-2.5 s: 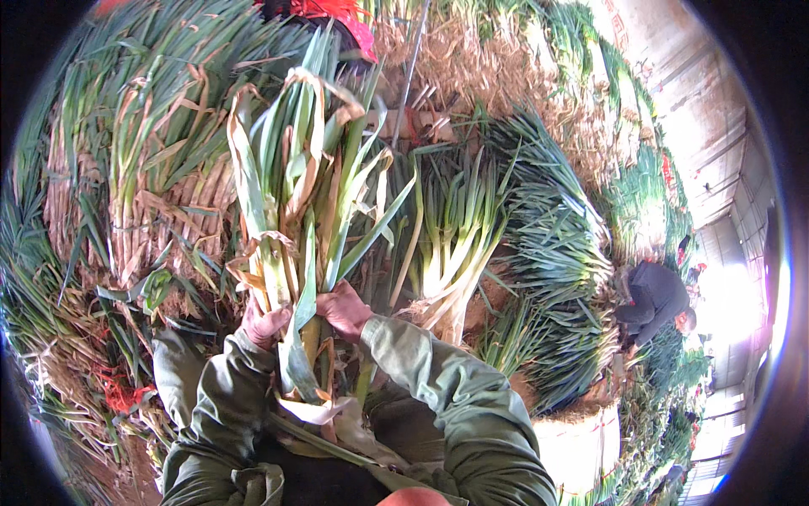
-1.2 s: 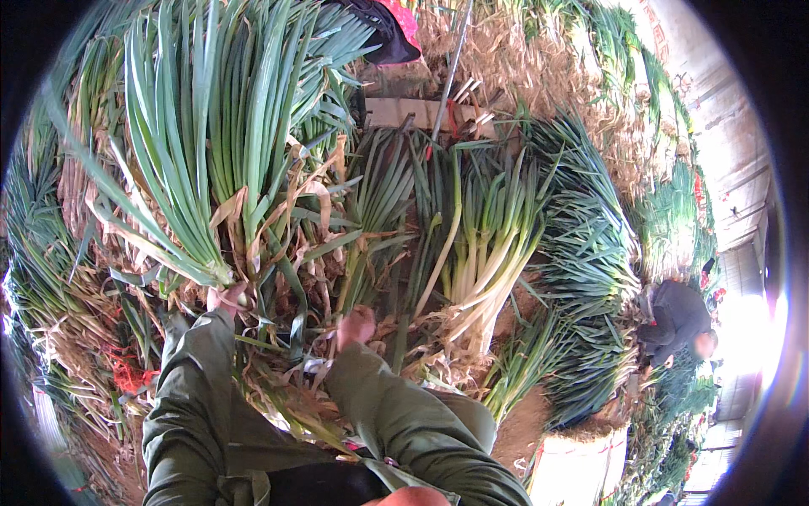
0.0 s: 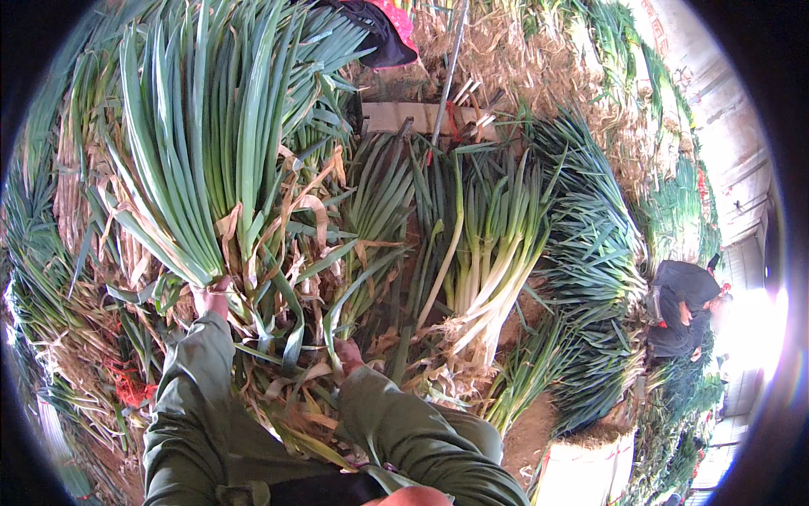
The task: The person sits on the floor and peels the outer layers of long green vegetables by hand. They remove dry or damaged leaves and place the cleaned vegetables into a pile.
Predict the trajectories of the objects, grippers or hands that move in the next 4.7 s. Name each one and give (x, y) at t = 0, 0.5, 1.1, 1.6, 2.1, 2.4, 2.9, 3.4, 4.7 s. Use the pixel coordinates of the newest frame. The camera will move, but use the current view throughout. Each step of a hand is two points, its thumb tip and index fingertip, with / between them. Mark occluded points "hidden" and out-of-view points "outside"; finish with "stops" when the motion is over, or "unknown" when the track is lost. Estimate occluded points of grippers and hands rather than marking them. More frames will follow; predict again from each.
thick green onion: (358, 272) (396, 274) (262, 251) (235, 279) (234, 287) (194, 311) (168, 383) (168, 383) (194, 305)
thin green onion: hidden hidden hidden (315, 280) (321, 268) (208, 298) (83, 354) (153, 387) (499, 397)
bunch of unpeeled green onions: (212, 215) (218, 206) (199, 238) (219, 215) stops
left hand: (225, 277)/(213, 268) (236, 270)/(221, 266) (267, 304)/(247, 297) (282, 311)/(270, 304) (272, 304)/(269, 294) (236, 310)/(234, 299) unknown
right hand: (329, 337)/(325, 339) (383, 326)/(378, 315) (310, 322)/(309, 297) (321, 353)/(325, 335) (334, 323)/(330, 317) (362, 318)/(371, 312) (276, 427)/(259, 396) (391, 461)/(391, 447) (452, 434)/(456, 431)

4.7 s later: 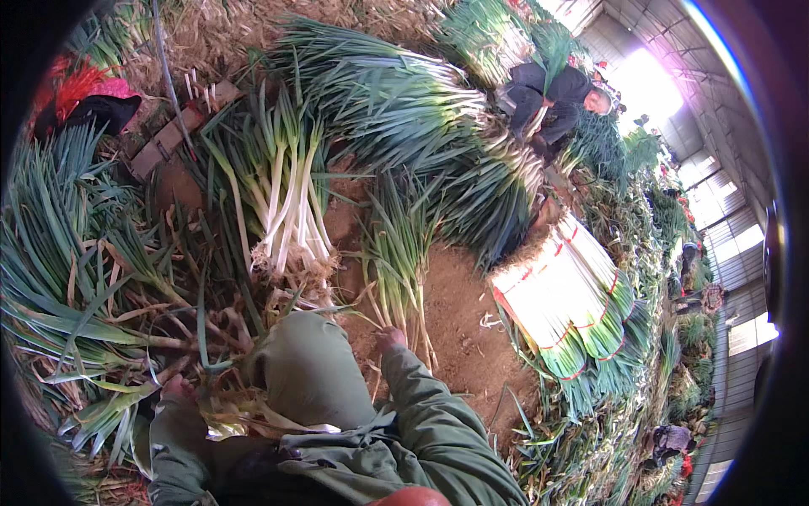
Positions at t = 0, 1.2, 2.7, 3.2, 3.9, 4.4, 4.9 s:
thick green onion: (133, 396) (125, 360) (136, 339) (150, 332) (140, 279) (129, 233) (120, 264)
long outer onion leaf with sheath: hidden hidden hidden (99, 428) outside hidden (188, 371)
left hand: (178, 370)/(181, 378) (130, 362)/(124, 363) (126, 371)/(119, 357) (159, 374)/(153, 385) (151, 504)/(147, 501) unknown
right hand: (376, 340)/(380, 335) (226, 291)/(222, 277) (227, 420)/(224, 416) (212, 403)/(216, 402) (201, 336)/(211, 337) (196, 296)/(203, 286) (200, 331)/(200, 306)

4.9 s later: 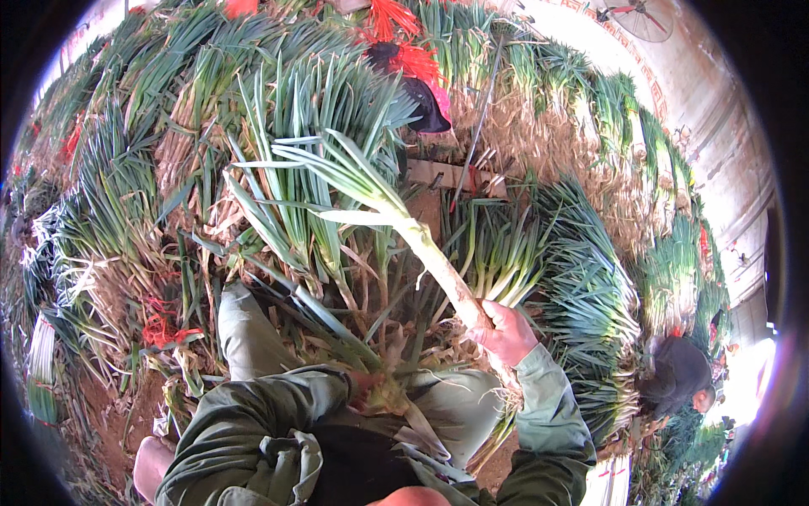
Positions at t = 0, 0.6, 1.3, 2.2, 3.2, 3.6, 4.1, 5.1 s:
thick green onion: (411, 230) (368, 310) (359, 326) (325, 316) (157, 231) (212, 266) (298, 305) (312, 310)
pale outer onion leaves: hidden hidden (384, 313) (499, 270) (522, 379) (340, 379) hidden hidden
left hand: (376, 382)/(371, 385) (334, 290)/(353, 273) (374, 334)/(381, 326) (291, 285)/(306, 294) (91, 238)/(108, 239) (159, 256)/(184, 254) (270, 292)/(304, 289) (291, 301)/(322, 297)
right hand: (471, 332)/(474, 320) (476, 385)/(477, 349) (396, 356)/(413, 345) (505, 302)/(497, 310) (538, 398)/(548, 399) (388, 393)/(385, 379) (320, 334)/(323, 304) (342, 343)/(347, 342)

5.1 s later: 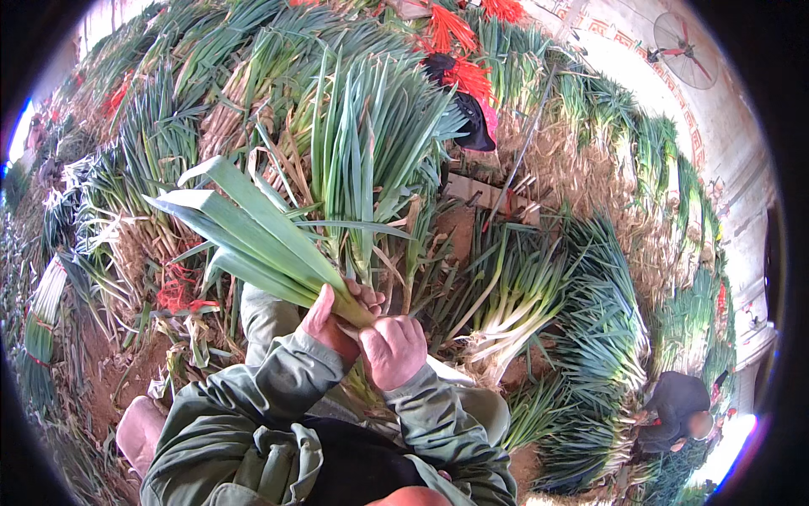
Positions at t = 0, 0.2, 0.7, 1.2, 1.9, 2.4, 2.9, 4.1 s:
thick green onion: (341, 301) (343, 303) (304, 280) (183, 278) (243, 266) (278, 257) (280, 258) (302, 284)
left hand: (323, 289)/(354, 291) (324, 284)/(353, 291) (273, 255)/(302, 258) (111, 252)/(127, 247) (212, 243)/(236, 247) (277, 267)/(301, 267) (289, 273)/(303, 276) (294, 279)/(298, 279)
right hand: (364, 339)/(369, 339) (364, 345)/(366, 339) (377, 376)/(368, 364) (507, 389)/(506, 388) (377, 341)/(389, 309) (358, 378)/(362, 369) (355, 374)/(355, 371) (389, 377)/(361, 395)

